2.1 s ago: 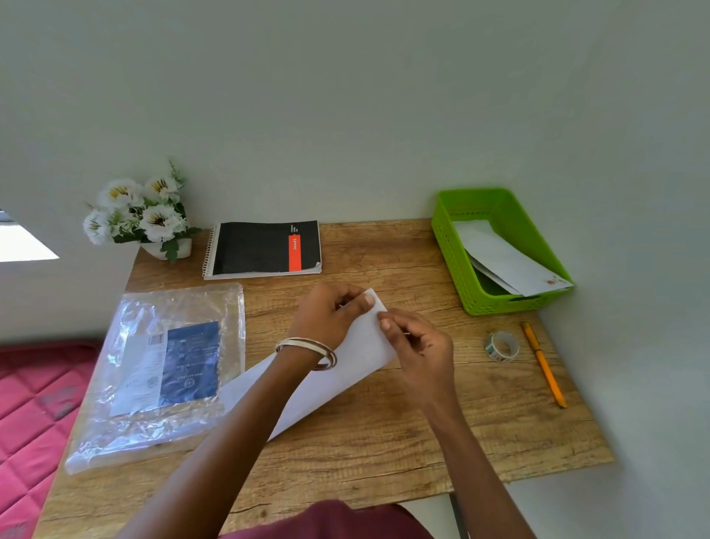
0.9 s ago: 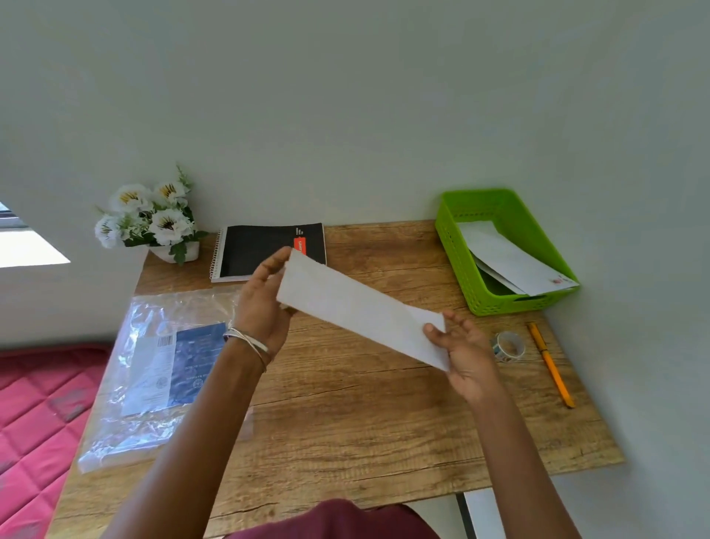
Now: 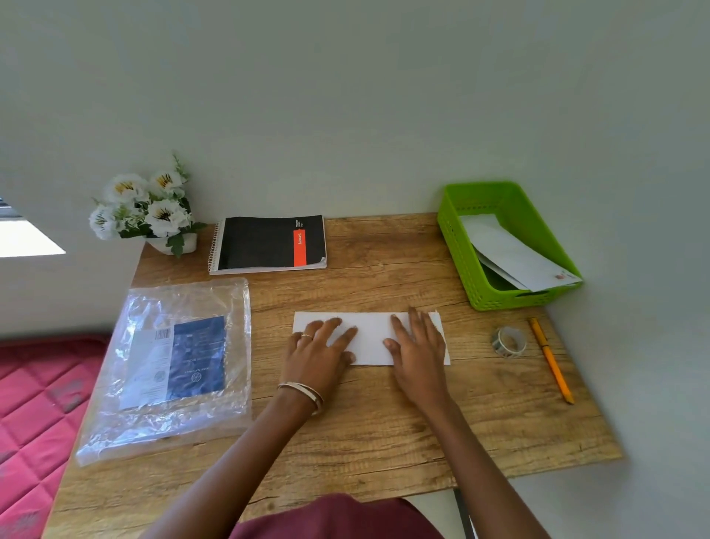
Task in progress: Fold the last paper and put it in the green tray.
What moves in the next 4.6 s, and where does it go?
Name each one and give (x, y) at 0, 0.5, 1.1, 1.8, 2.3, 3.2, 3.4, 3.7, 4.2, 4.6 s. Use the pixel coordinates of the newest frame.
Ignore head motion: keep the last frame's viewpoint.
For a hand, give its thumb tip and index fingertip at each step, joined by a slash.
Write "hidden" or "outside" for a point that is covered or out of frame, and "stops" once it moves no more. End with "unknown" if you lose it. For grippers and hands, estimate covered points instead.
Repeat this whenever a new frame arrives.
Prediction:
roll of stamp stickers: (508, 341) (508, 341) (511, 342) (480, 334) (455, 334) (445, 328) (448, 331) (447, 326) (433, 340) (440, 343)
small stamp sticker: hidden hidden hidden hidden hidden hidden hidden hidden (437, 331) (461, 334)
left hand: (353, 349)/(356, 321) (360, 365)/(357, 325) (412, 345)/(412, 332) (459, 333)/(450, 308) (446, 345)/(435, 309) (436, 338)/(417, 288) (438, 345)/(419, 298) (439, 338)/(440, 325) (433, 343)/(434, 334) (436, 351)/(439, 340)
right hand: (388, 334)/(395, 315) (386, 343)/(393, 312) (494, 346)/(510, 344) (479, 349)/(479, 335) (458, 352)/(458, 332) (447, 349)/(449, 329) (459, 340)/(459, 328) (450, 341)/(453, 335) (454, 338)/(451, 327) (468, 330)/(463, 328)

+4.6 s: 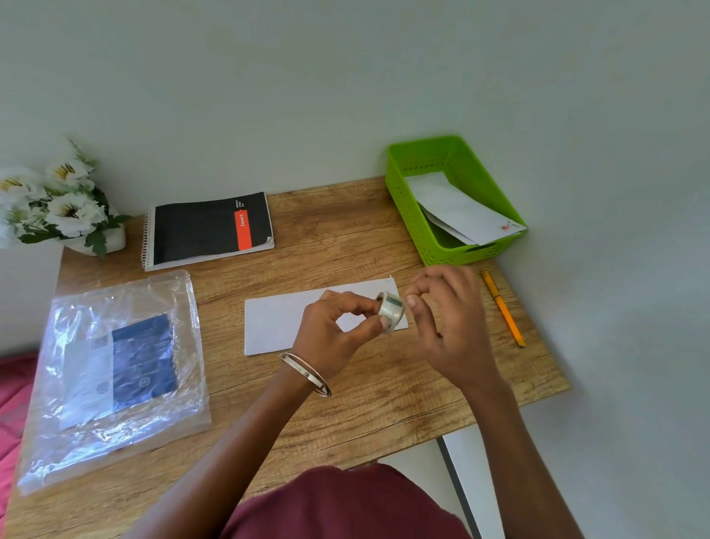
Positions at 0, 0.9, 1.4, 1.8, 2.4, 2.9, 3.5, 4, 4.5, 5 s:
roll of stamp stickers: (388, 310) (422, 301) (461, 304) stops
small stamp sticker: (407, 298) (484, 276) (517, 279) (448, 273) (389, 284) stops
left hand: (385, 319)/(386, 307) (424, 308)/(425, 299) (454, 311)/(458, 308) (387, 280)/(393, 278) (362, 300)/(364, 285) (364, 283)/(364, 277) (370, 275)/(368, 276) stops
right hand: (414, 293)/(409, 292) (493, 286)/(492, 287) (527, 286)/(523, 284) (459, 286)/(456, 283) (385, 290)/(392, 297) (387, 290)/(401, 283) (388, 286)/(405, 271) (387, 286)/(405, 271) (386, 287)/(403, 273) (374, 288)/(404, 282)

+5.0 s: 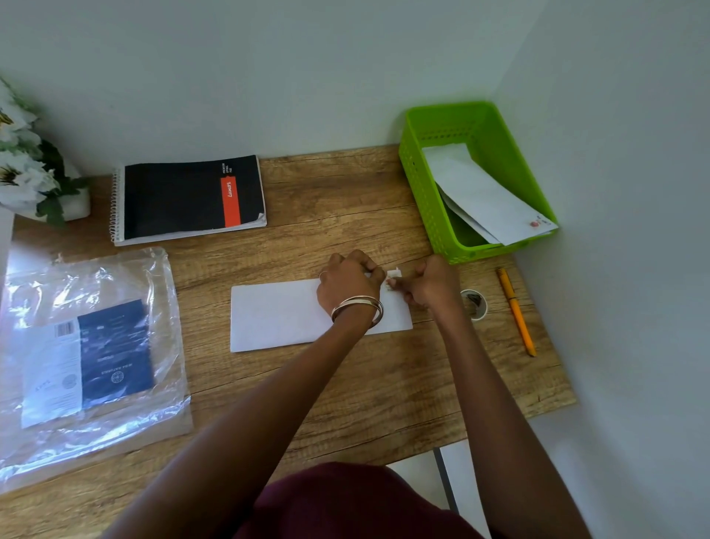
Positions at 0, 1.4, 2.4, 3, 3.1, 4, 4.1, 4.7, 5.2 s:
long white envelope: (319, 311) (319, 308) (319, 296) (501, 173) (525, 180) (487, 193) stops
small stamp sticker: (393, 280) (391, 282) (398, 277) (585, 219) (596, 219) (541, 222) stops
orange pen: (516, 311) (516, 311) (516, 311) (516, 311) (516, 311) (516, 311) (516, 311) (529, 320) (525, 316)
left hand: (379, 267)/(373, 266) (365, 265)/(367, 261) (234, 295)/(229, 296) (404, 173)/(398, 162) (439, 185)/(437, 176) (423, 253)/(426, 246) (440, 276)/(436, 267) (489, 323)/(481, 283) (491, 318)/(474, 283)
right hand: (378, 283)/(413, 279) (388, 283)/(402, 276) (391, 294)/(401, 299) (563, 239)/(567, 232) (571, 235)/(573, 231) (534, 225)/(545, 228) (540, 251)/(548, 253) (521, 325)/(524, 325) (517, 318)/(517, 320)

